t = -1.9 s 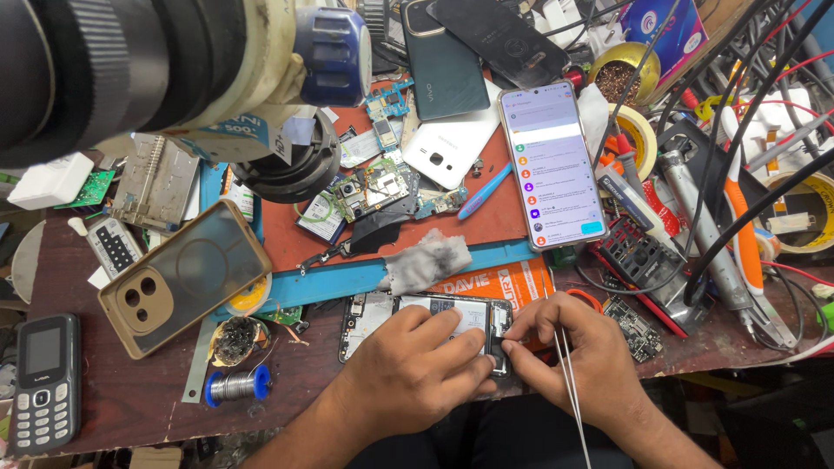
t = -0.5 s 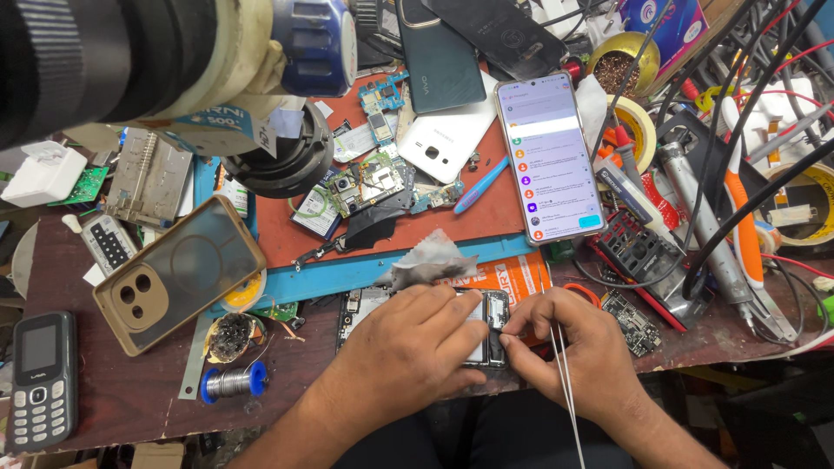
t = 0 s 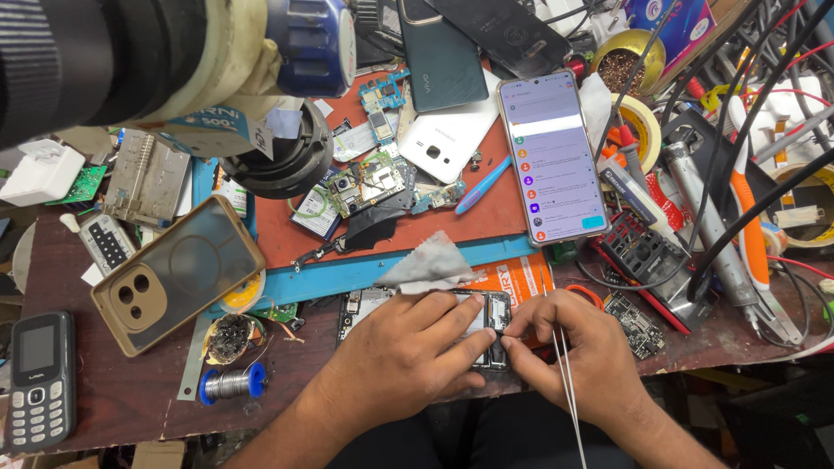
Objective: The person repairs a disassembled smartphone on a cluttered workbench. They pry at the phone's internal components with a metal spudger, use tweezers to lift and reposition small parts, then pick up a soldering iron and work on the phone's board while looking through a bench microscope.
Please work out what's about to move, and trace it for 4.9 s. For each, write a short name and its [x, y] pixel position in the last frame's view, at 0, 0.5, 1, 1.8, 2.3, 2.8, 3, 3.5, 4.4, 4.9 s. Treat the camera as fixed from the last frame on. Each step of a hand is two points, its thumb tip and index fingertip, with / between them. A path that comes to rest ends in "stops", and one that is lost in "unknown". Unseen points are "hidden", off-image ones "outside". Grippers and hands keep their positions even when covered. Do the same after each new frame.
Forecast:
metal tweezers: [568, 387] [570, 387] [573, 386] [574, 390] [574, 389] [571, 388] [572, 388] [573, 390] [642, 378] [611, 384]
left hand: [478, 389]/[488, 331] [480, 389]/[483, 327] [467, 379]/[472, 361] [468, 381]/[479, 365] [472, 376]/[486, 349] [474, 383]/[488, 328] [476, 382]/[488, 325] [478, 384]/[483, 328] [484, 382]/[485, 347] [491, 377]/[488, 332]
right hand: [509, 343]/[549, 338] [512, 344]/[553, 339] [513, 346]/[554, 341] [513, 348]/[554, 341] [514, 347]/[555, 341] [513, 348]/[554, 341] [513, 348]/[552, 342] [513, 349]/[553, 342] [601, 328]/[567, 312] [540, 349]/[547, 325]

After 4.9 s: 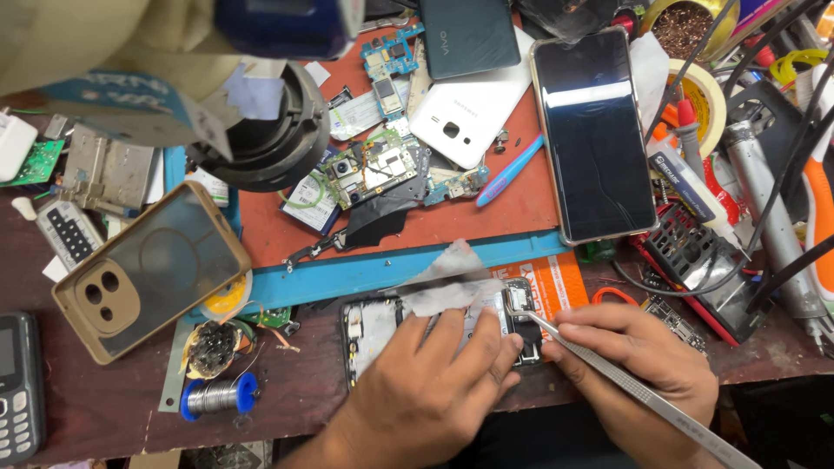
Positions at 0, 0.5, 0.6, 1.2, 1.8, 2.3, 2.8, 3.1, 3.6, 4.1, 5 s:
metal tweezers: [639, 391] [700, 304] [715, 308] [671, 330] [652, 335] [699, 374] [600, 371] [685, 394] [684, 398] [682, 402] [644, 390]
disassembled smartphone: [440, 332] [445, 340] [444, 341] [449, 334] [450, 334] [451, 332] [452, 331] [454, 330] [450, 329] [453, 329] [458, 335]
left hand: [507, 380]/[505, 332] [517, 380]/[511, 333] [517, 380]/[511, 333] [514, 394]/[519, 346] [510, 396]/[509, 359] [508, 390]/[500, 358] [505, 385]/[509, 350] [518, 380]/[508, 353] [517, 375]/[517, 340] [508, 379]/[518, 335] [517, 381]/[523, 339]
right hand: [558, 348]/[569, 323] [734, 328]/[713, 315] [758, 329]/[738, 320] [709, 335]/[692, 333] [688, 340]/[672, 338] [658, 359]/[636, 329] [566, 343]/[604, 344] [632, 406]/[676, 397] [821, 457]/outside [610, 373]/[601, 336] [574, 349]/[581, 333]

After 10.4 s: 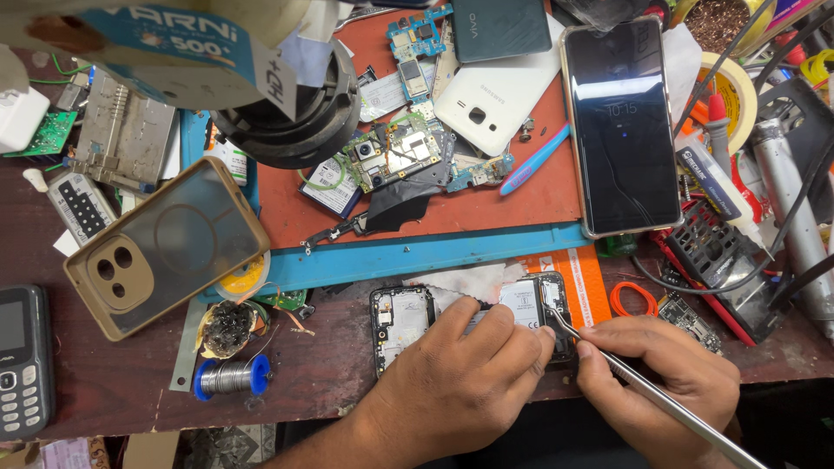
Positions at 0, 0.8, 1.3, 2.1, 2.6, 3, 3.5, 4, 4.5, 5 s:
right hand: [586, 347]/[593, 334] [582, 344]/[589, 331] [583, 349]/[591, 334] [583, 347]/[589, 332] [583, 346]/[591, 331] [586, 344]/[594, 331] [585, 346]/[593, 331] [583, 345]/[590, 330] [603, 344]/[612, 328] [597, 353]/[603, 339]

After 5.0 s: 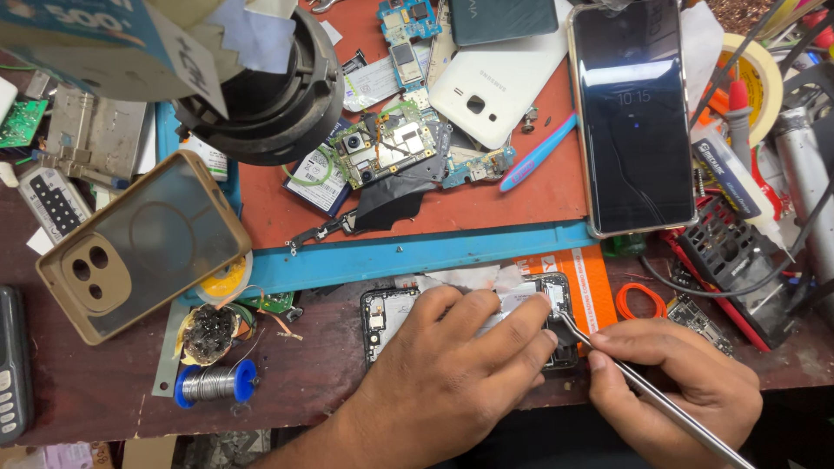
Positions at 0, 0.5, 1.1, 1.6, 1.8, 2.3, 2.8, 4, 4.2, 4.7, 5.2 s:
metal tweezers: [652, 393] [649, 395] [647, 395] [647, 396] [646, 396] [649, 397] [649, 398] [649, 398] [648, 399] [705, 406] hidden
left hand: [531, 381]/[547, 340] [529, 376]/[538, 350] [535, 377]/[536, 359] [531, 380]/[535, 359] [532, 380]/[536, 359] [533, 389]/[536, 361] [530, 387]/[538, 357] [533, 388]/[539, 354] stops
right hand: [599, 353]/[605, 339] [593, 361]/[602, 342] [594, 364]/[601, 343] [590, 363]/[599, 343] [591, 362]/[601, 342] [594, 362]/[603, 347] [592, 360]/[602, 341] [590, 359]/[600, 340] [591, 359]/[600, 341] [644, 359]/[652, 341] [794, 438]/[742, 410]

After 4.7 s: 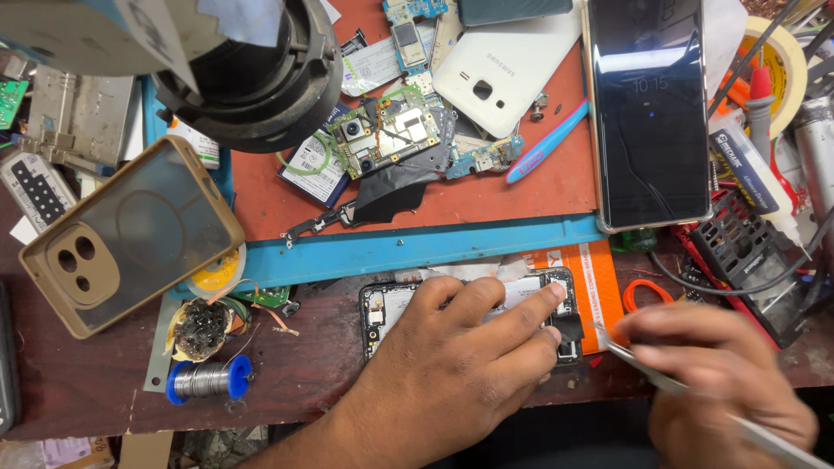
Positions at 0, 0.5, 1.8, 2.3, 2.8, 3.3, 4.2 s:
metal tweezers: [710, 404] hidden [647, 397] [715, 352] [714, 347] [717, 352] [637, 387]
right hand: [648, 355]/[657, 337] [801, 438]/[749, 410] [597, 358]/[607, 359] [604, 319]/[657, 323] [595, 314]/[647, 318] [594, 318]/[646, 322] [586, 352]/[635, 384]

